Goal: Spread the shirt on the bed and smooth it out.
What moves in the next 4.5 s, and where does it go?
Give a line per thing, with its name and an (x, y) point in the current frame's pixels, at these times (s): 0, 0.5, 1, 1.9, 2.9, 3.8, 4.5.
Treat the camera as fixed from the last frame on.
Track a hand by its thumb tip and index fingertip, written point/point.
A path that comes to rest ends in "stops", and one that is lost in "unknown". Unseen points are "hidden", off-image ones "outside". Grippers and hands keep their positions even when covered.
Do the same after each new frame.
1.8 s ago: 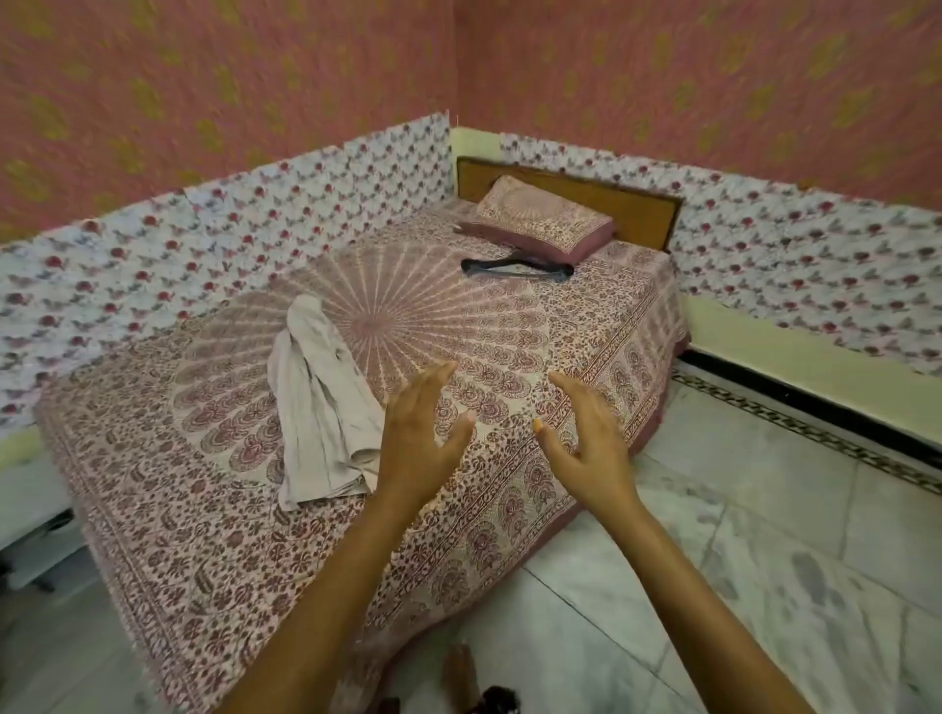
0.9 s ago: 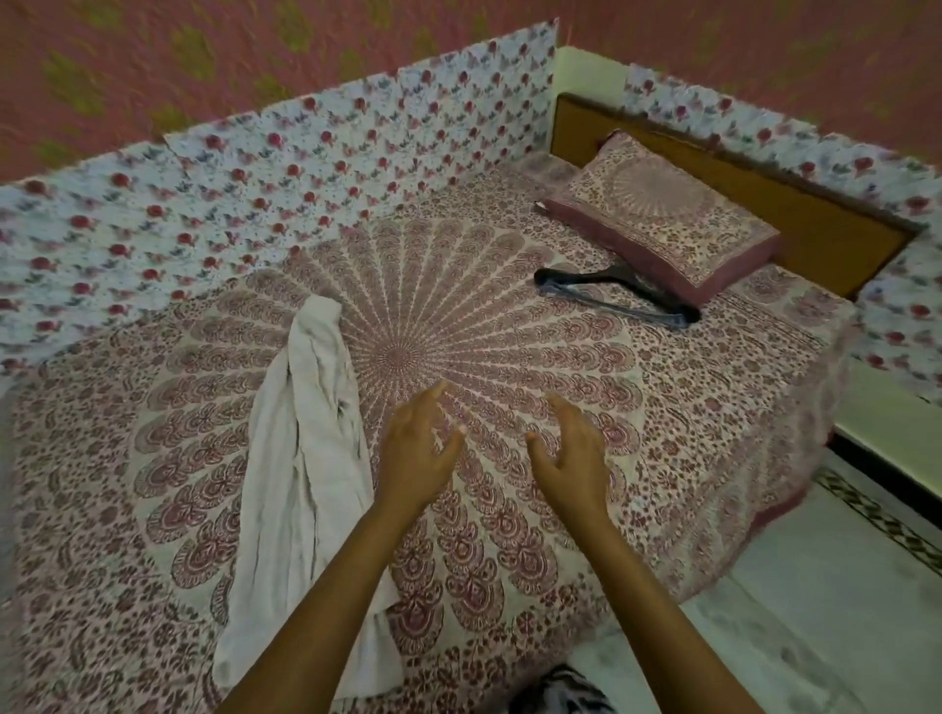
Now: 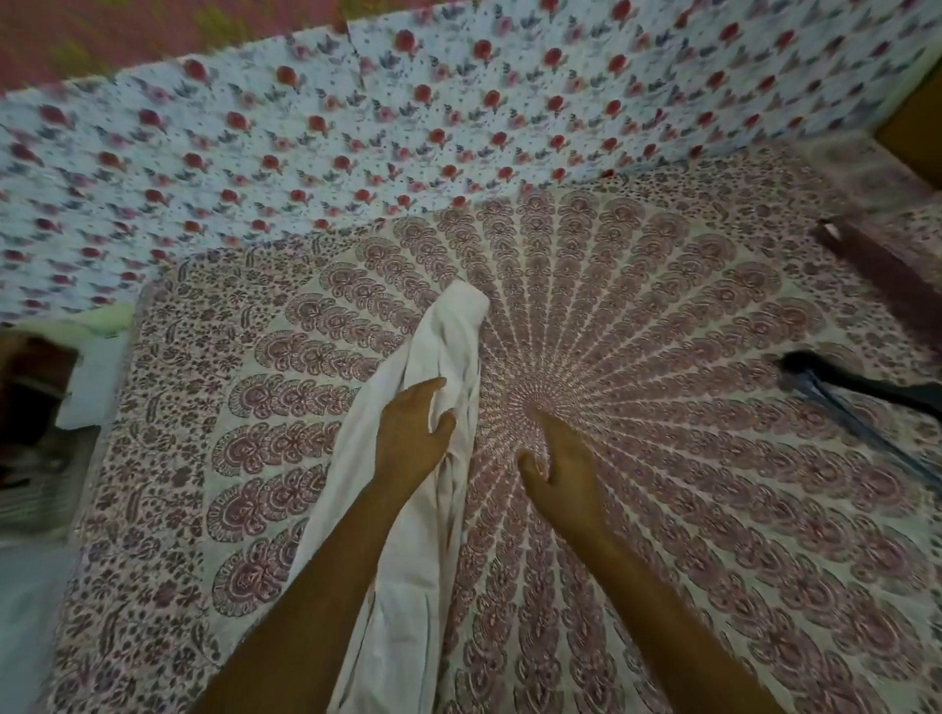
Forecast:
white long-sleeved button-up shirt: (415, 515) (426, 474) (423, 466) (445, 561) hidden (584, 471) (571, 476)
left hand: (452, 408)/(441, 382) (428, 392)/(412, 369) (436, 358)/(447, 350) (436, 305)/(412, 330) unknown
right hand: (521, 447)/(531, 407) (474, 390)/(474, 366) (485, 364)/(484, 363) (572, 308)/(558, 323) unknown

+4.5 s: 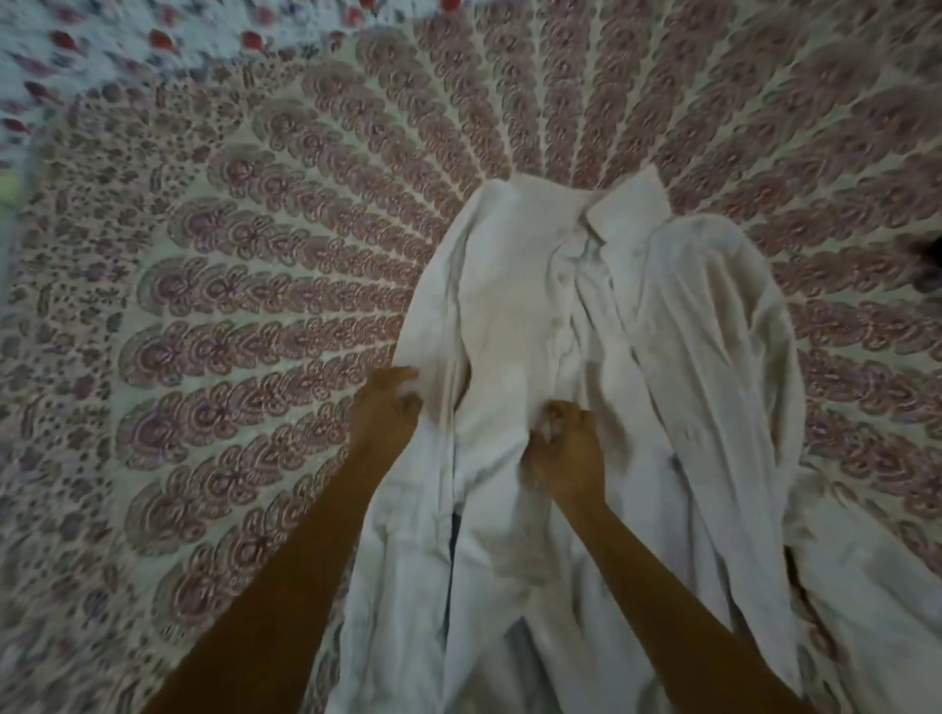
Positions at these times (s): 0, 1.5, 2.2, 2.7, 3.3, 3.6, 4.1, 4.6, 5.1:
white long-sleeved button-up shirt: (589, 405) (518, 538) (431, 510) (376, 527) (441, 548) (538, 540) (578, 551) (574, 646) (530, 626)
left hand: (417, 394)/(411, 373) (244, 591)/(258, 563) (135, 609)/(147, 603) (83, 620)/(140, 600) (124, 616)/(109, 589) (293, 613)/(291, 597) outside/(449, 699) outside outside
right hand: (532, 429)/(547, 407) (281, 632)/(289, 635) (203, 668)/(219, 639) (149, 658)/(150, 640) (271, 642)/(272, 629) (421, 668)/(426, 649) outside outside outside

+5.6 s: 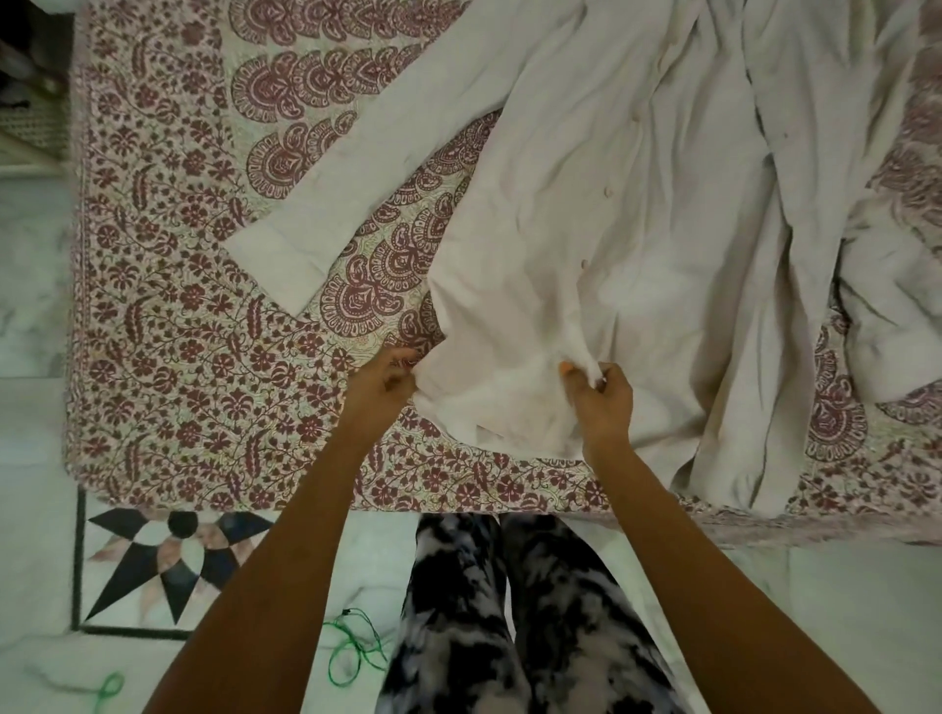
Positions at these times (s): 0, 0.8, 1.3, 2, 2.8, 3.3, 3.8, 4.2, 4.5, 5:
white long-sleeved button-up shirt: (655, 199) (665, 180) (661, 178) (650, 176) (665, 163) (648, 192) (645, 189) (642, 162) (640, 166) (626, 136)
left hand: (415, 379)/(416, 353) (357, 390)/(373, 374) (430, 238)/(435, 238) (460, 192)/(458, 182) (457, 180)/(450, 167) outside outside outside (425, 1)/(419, 10) (363, 93)/(338, 102)
right hand: (565, 363)/(577, 372) (576, 378)/(590, 385) (592, 280)/(577, 302) (641, 237)/(631, 258) (621, 299)/(640, 338) (666, 75)/(680, 64) outside (582, 6)/outside (566, 48)/(597, 18) (468, 162)/(488, 136)

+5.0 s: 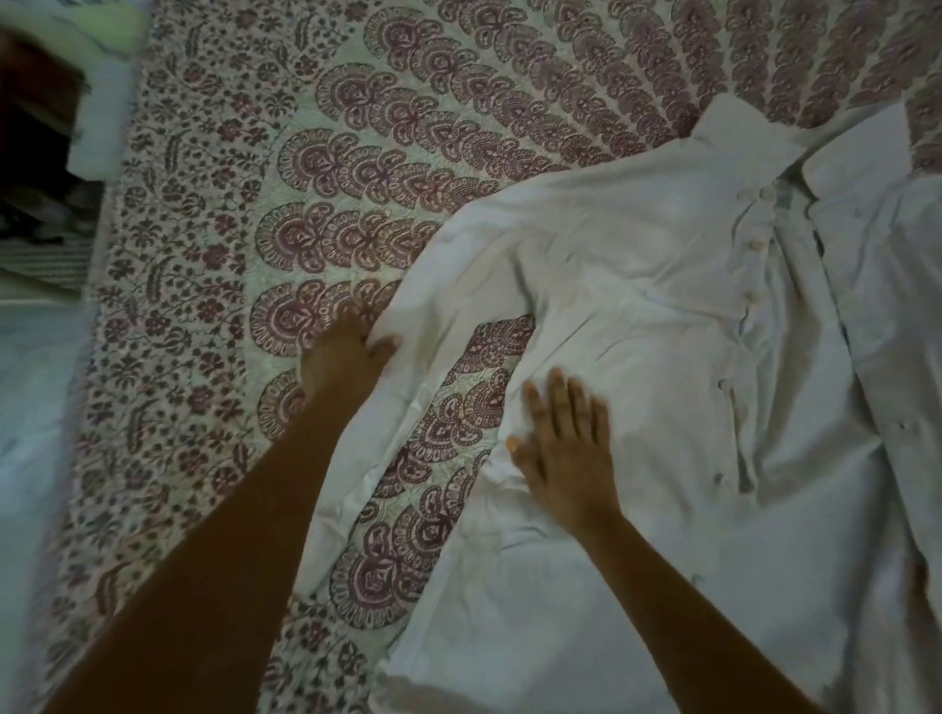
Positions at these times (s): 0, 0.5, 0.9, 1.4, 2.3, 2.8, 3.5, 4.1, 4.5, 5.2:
white long-sleeved button-up shirt: (721, 456) (714, 461) (714, 475) (719, 470) (717, 476) (719, 474) (716, 477) (721, 483) (721, 483) (722, 494)
left hand: (393, 333)/(364, 336) (299, 364)/(278, 383) (222, 434)/(192, 455) (295, 500)/(258, 461) (203, 498)/(172, 471) (204, 479)/(141, 472) (189, 565)/(196, 546) (394, 452)/(393, 449) (708, 383)/(715, 382) (868, 244)/(801, 239)
right hand: (514, 430)/(534, 383) (507, 454)/(529, 409) (503, 470)/(529, 425) (502, 471)/(529, 422) (507, 482)/(529, 428) (508, 479)/(531, 429) (510, 480)/(532, 428) (611, 466)/(638, 422) (882, 434)/(895, 400) outside

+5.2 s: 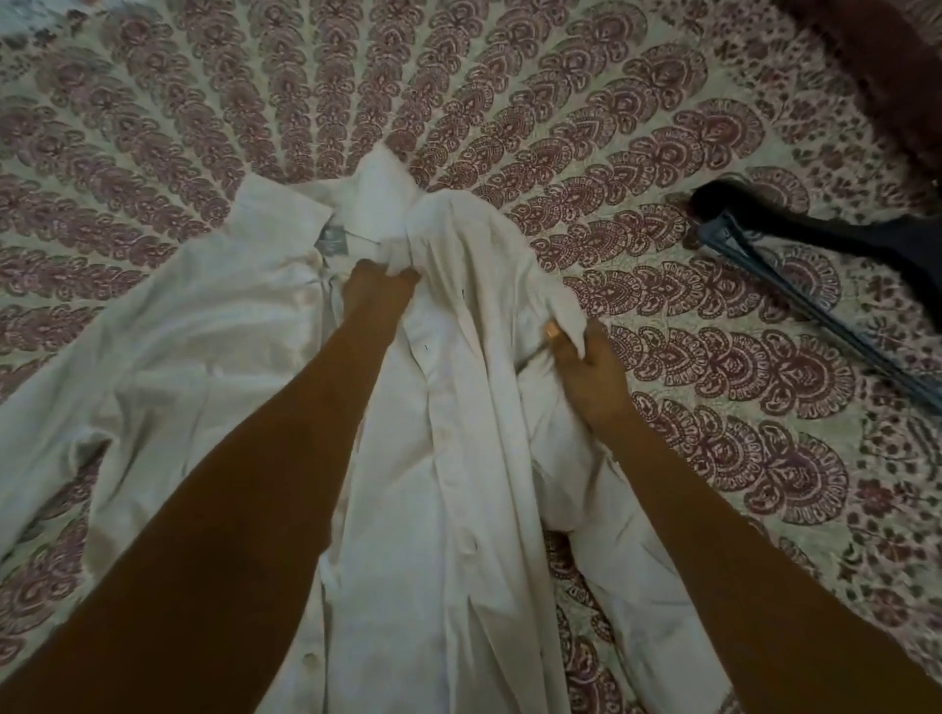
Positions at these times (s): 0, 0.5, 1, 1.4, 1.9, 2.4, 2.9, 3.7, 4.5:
white long-sleeved button-up shirt: (353, 545) (333, 536) (324, 518) (325, 540) (301, 547) (349, 604) (352, 569) (331, 521) (330, 522)
left hand: (417, 264)/(383, 270) (309, 233)/(290, 238) (396, 456)/(387, 452) (330, 478)/(283, 442) (659, 579)/(639, 567) outside/(856, 695) (857, 698)/(847, 665) (588, 520)/(581, 462) (431, 269)/(406, 237)
right hand: (553, 325)/(556, 321) (608, 314)/(589, 355) (599, 560)/(629, 547) (699, 618)/(724, 604) outside outside outside/(881, 694) outside (627, 332)/(621, 343)

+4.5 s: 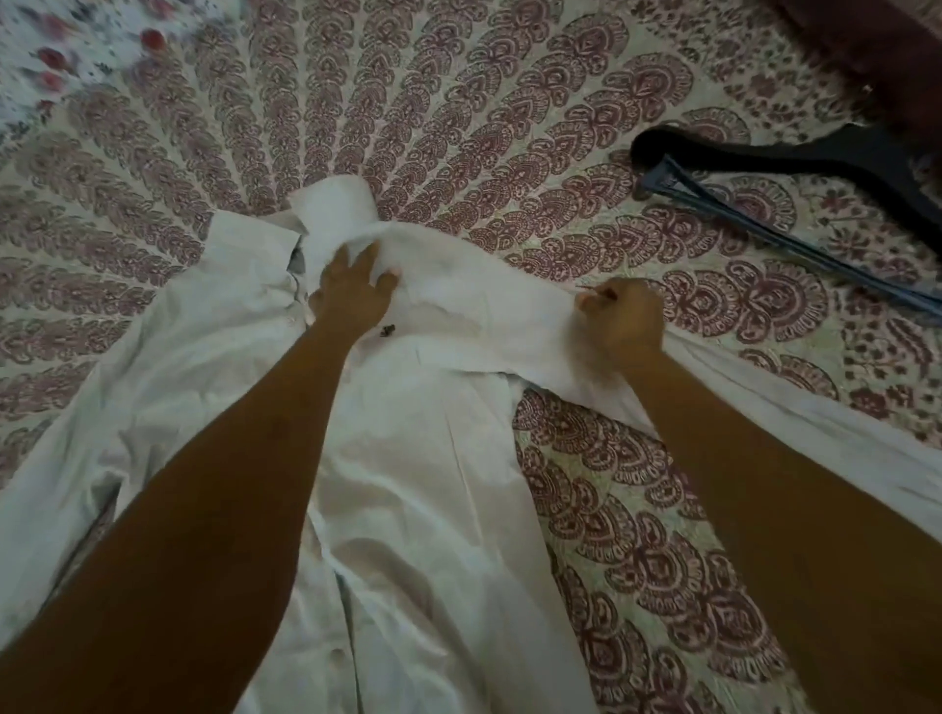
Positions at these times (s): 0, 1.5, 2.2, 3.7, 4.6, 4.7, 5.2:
white long-sleeved button-up shirt: (339, 523) (363, 479) (351, 496) (357, 488) (360, 527) stops
left hand: (394, 266)/(368, 242) outside/(423, 704) outside outside outside outside/(100, 659) (614, 279)/(604, 196)
right hand: (590, 289)/(587, 301) outside outside outside outside outside/(515, 669) (903, 329)/(907, 266)

